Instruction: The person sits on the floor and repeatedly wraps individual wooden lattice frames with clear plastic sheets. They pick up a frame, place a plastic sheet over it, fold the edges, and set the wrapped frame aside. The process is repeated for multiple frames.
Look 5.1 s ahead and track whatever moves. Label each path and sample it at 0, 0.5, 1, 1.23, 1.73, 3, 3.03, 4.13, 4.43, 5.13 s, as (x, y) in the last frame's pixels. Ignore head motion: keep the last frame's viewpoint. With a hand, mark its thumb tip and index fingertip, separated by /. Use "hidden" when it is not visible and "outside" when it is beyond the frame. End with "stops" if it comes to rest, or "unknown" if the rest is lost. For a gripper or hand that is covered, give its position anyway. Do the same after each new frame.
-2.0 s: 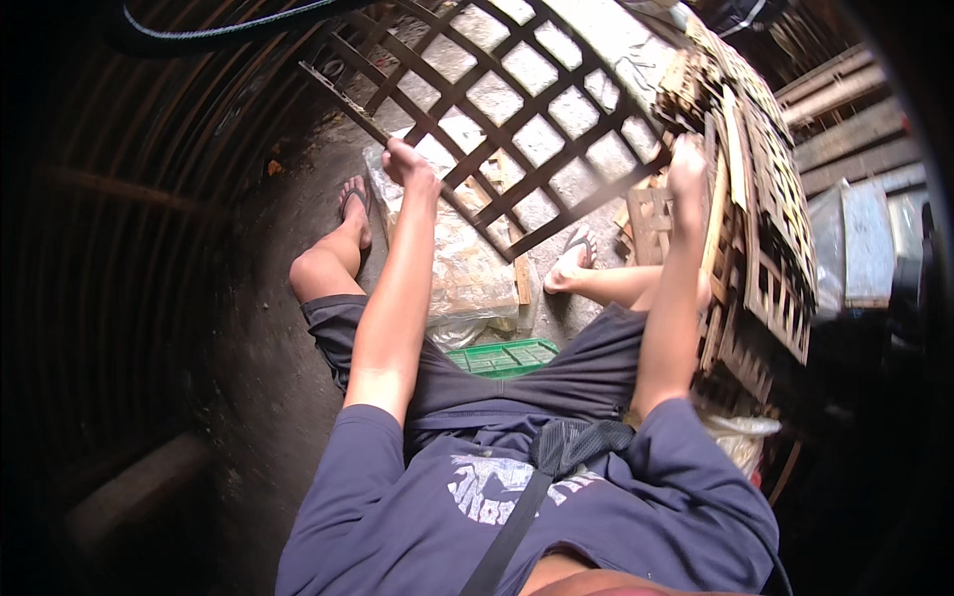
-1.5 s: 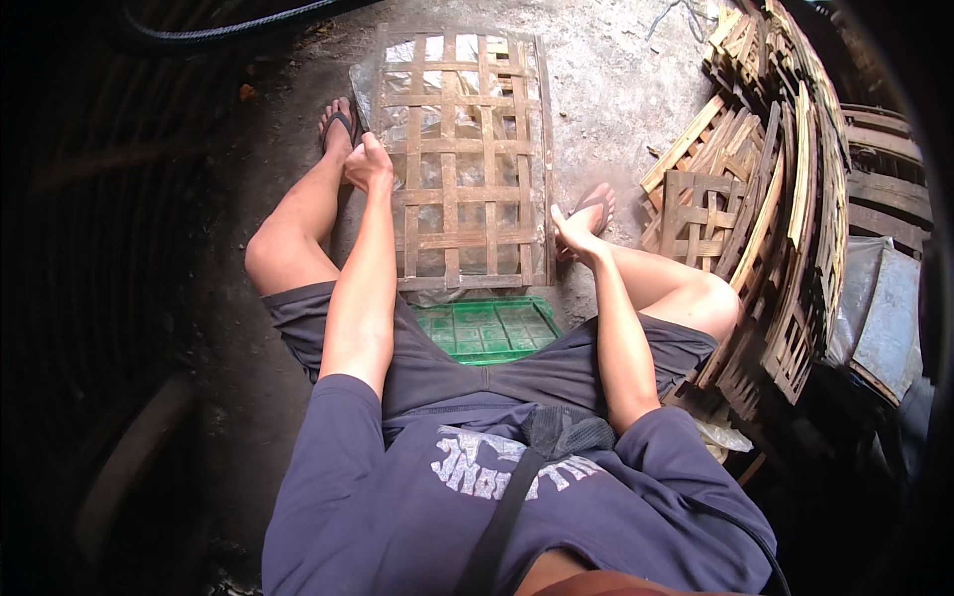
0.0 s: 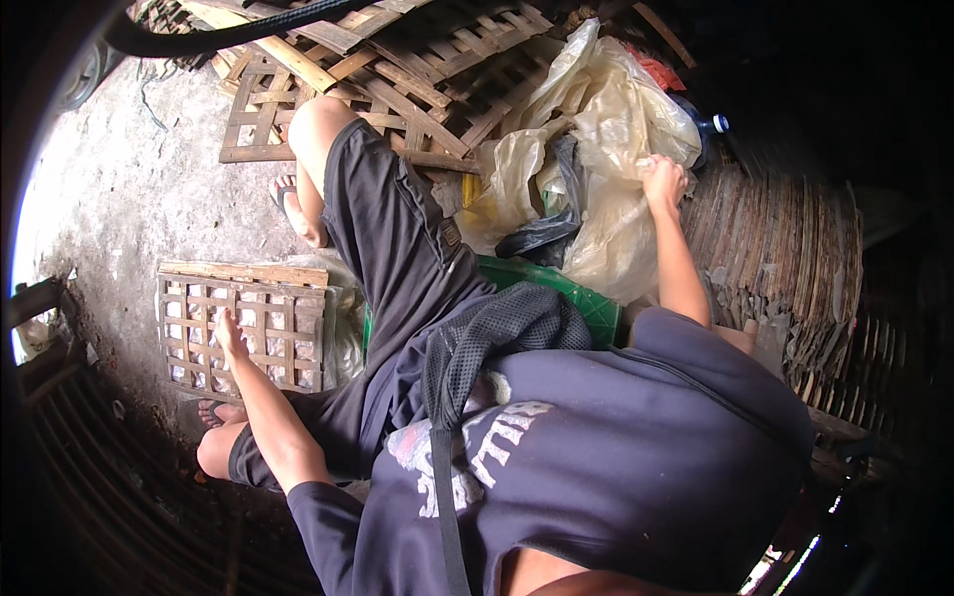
yellowish plastic sheet: (634, 134) (682, 43) (93, 245) (96, 390) (141, 407) (234, 353) (236, 360) (210, 360) (231, 346) (237, 346)
left hand: (226, 307)/(225, 310) (210, 301)/(210, 294) (110, 359)/(81, 342) (117, 372)/(107, 367) (154, 395)/(145, 393) (249, 394)/(241, 412) (254, 397)/(247, 419) (233, 398)/(234, 428) (267, 377)/(261, 403) (281, 386)/(269, 406)
right hand: (647, 163)/(655, 155) (746, 22)/(742, 24) unknown

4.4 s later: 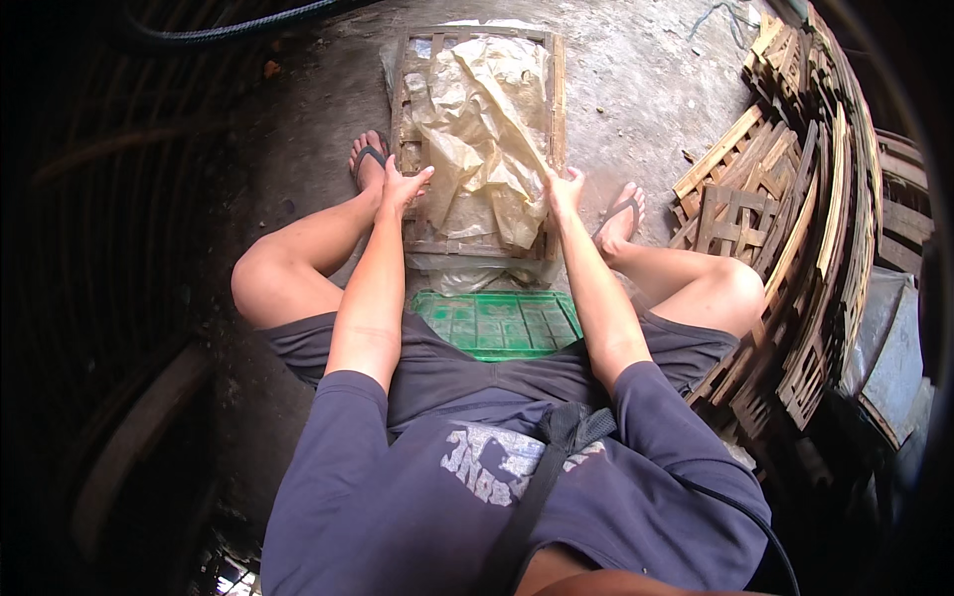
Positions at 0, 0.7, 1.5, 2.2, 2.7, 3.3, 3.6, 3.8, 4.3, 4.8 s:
woven bamboo lattice panel: hidden hidden hidden hidden hidden (864, 301) (865, 293) (874, 298) (905, 412) (920, 299)
left hand: (428, 175)/(388, 159) (412, 187)/(383, 167) (406, 118)/(404, 119) (406, 131)/(386, 121) (415, 95)/(389, 77) (460, 9)/outside (408, 17)/outside (410, 19)/outside (493, 41)/(522, 22) (659, 167)/(665, 158)
right hand: (543, 174)/(562, 168) (537, 199)/(558, 184) (538, 101)/(539, 105) (545, 145)/(574, 142) (543, 170)/(556, 165) (837, 261)/(855, 263) (856, 287)/(857, 280) (860, 323)/(862, 314) unknown

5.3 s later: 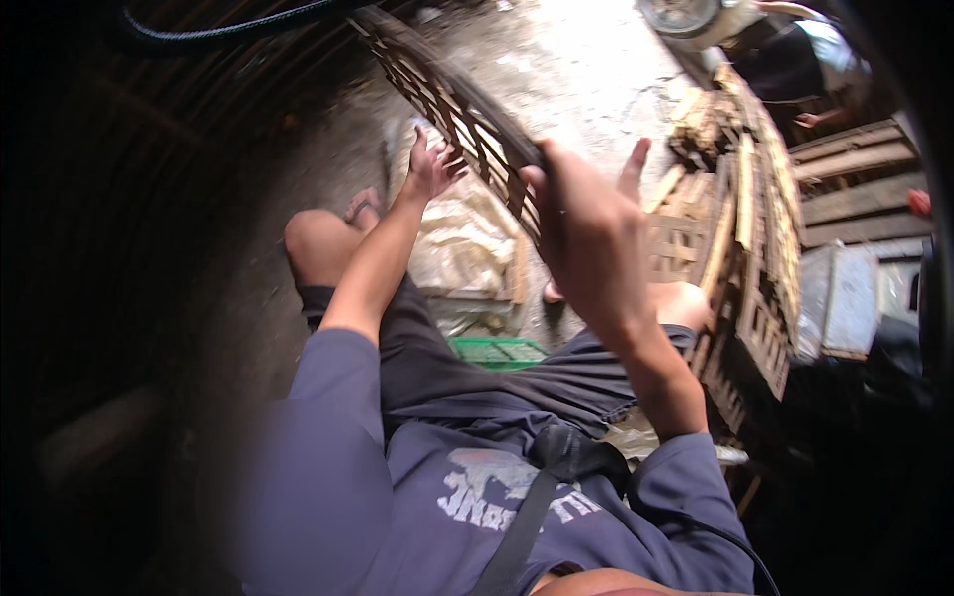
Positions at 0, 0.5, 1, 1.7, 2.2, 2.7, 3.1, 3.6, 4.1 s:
woven bamboo lattice panel: (455, 119) (400, 186) (401, 155) (477, 169) (448, 201) (463, 205) stops
clear whitish plastic sheet: hidden hidden hidden hidden hidden hidden (697, 511) (684, 504) (766, 516)
left hand: (419, 123)/(454, 141) (437, 207)/(434, 166) (337, 142)/(362, 139) (389, 127)/(381, 143) (390, 176)/(380, 180) (454, 160)/(443, 164) (482, 153)/(474, 153) (480, 147)/(475, 146) (499, 146)/(496, 143)
right hand: (542, 177)/(544, 155) (396, 323)/(379, 284) (543, 230)/(545, 208) (541, 258)/(537, 249) (516, 264)/(518, 261) (534, 258)/(536, 253) (690, 452)/(693, 448) (643, 457)/(639, 460) (788, 552)/(791, 546)

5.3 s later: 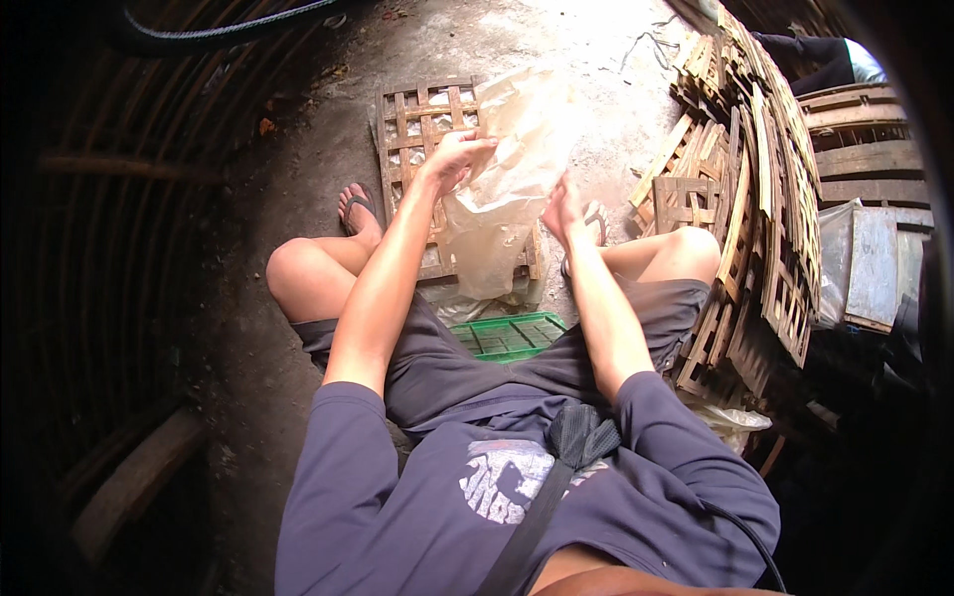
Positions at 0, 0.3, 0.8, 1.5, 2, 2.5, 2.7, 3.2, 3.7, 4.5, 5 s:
clear whitish plastic sheet: (507, 171) (493, 174) (482, 145) (494, 145) (455, 146) (468, 122) (464, 101) (468, 141) (445, 218) (443, 173) (453, 177)
left hand: (496, 144)/(497, 141) (464, 138)/(464, 131) (437, 83)/(426, 65) (448, 173)/(449, 171) (448, 102)/(438, 84) (405, 30)/(414, 38) (377, 14)/(390, 13) (376, 96)/(389, 96) (382, 214)/(386, 214) (366, 204)/(362, 204) (394, 212)/(388, 211)
right hand: (567, 165)/(543, 161) (528, 189)/(524, 186) (536, 198)/(534, 202) (516, 176)/(499, 188) (544, 170)/(506, 168) (526, 103)/(517, 77) (532, 65)/(527, 44) (525, 110)/(522, 88) (507, 220)/(507, 210) (491, 115)/(495, 120) (510, 156)/(522, 156)

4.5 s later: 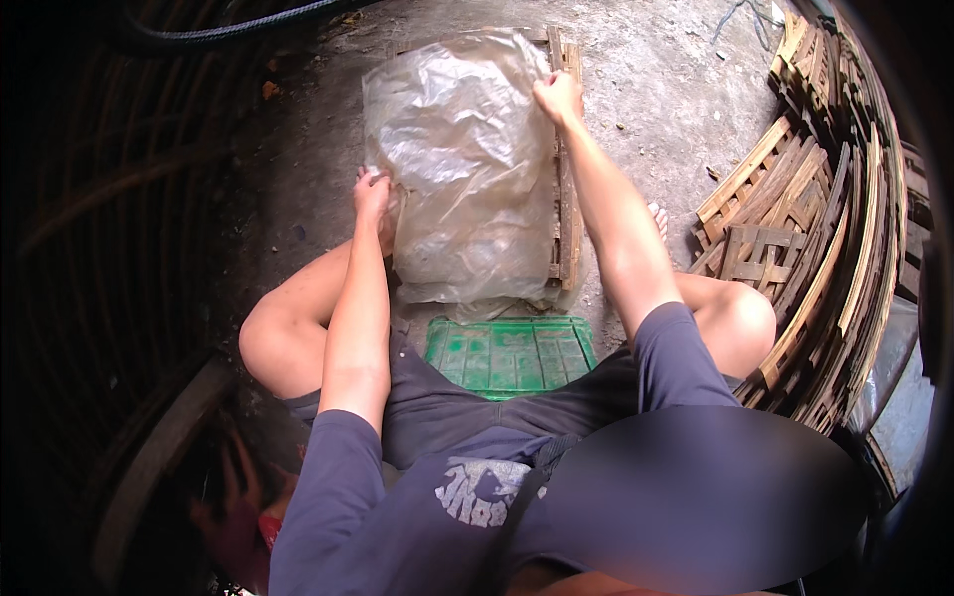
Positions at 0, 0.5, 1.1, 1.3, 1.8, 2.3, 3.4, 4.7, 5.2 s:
clear whitish plastic sheet: (465, 164) (479, 166) (494, 171) (492, 168) (485, 174) (470, 178) (483, 161) (504, 201) (504, 201)
woven bamboo lattice panel: hidden hidden hidden hidden hidden hidden hidden (891, 299) (916, 411)
left hand: (384, 182)/(382, 178) (417, 190)/(411, 187) (436, 208)/(420, 179) (432, 220)/(415, 190) (417, 223)/(407, 216) (413, 229)/(415, 236) (419, 213)/(394, 220) (439, 39)/(448, 29) (494, 34)/(502, 20)
right hand: (535, 83)/(541, 88) (558, 134)/(574, 133) (566, 200)/(570, 207) (564, 189)/(571, 194) (568, 203)/(583, 199) (555, 78)/(565, 75) (576, 183)/(578, 188) (880, 329)/(879, 339) unknown

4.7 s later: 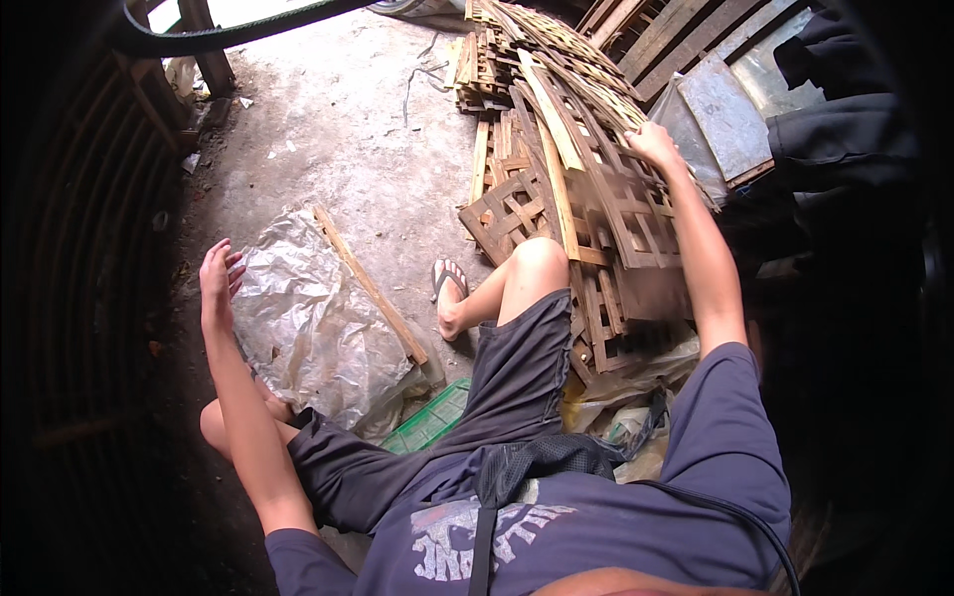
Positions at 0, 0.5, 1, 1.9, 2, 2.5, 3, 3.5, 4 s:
woven bamboo lattice panel: (611, 112) (695, 107) (619, 62) (282, 314) (279, 322) (264, 319) (184, 282) (288, 304) (292, 312)
left hand: (224, 244)/(229, 239) (247, 225)/(250, 216) (303, 237)/(297, 224) (215, 336)/(244, 326) (215, 344)/(236, 335) (215, 355)/(247, 356) (209, 356)/(246, 342) (216, 353)/(243, 348) (227, 357)/(246, 359)
right hand: (626, 135)/(640, 139) (753, 71)/(756, 86) outside (350, 219)/(353, 228) (356, 245)/(356, 257) (285, 303)/(299, 289) (183, 356)/(198, 311) (367, 292)/(369, 300) (387, 298)/(386, 305)

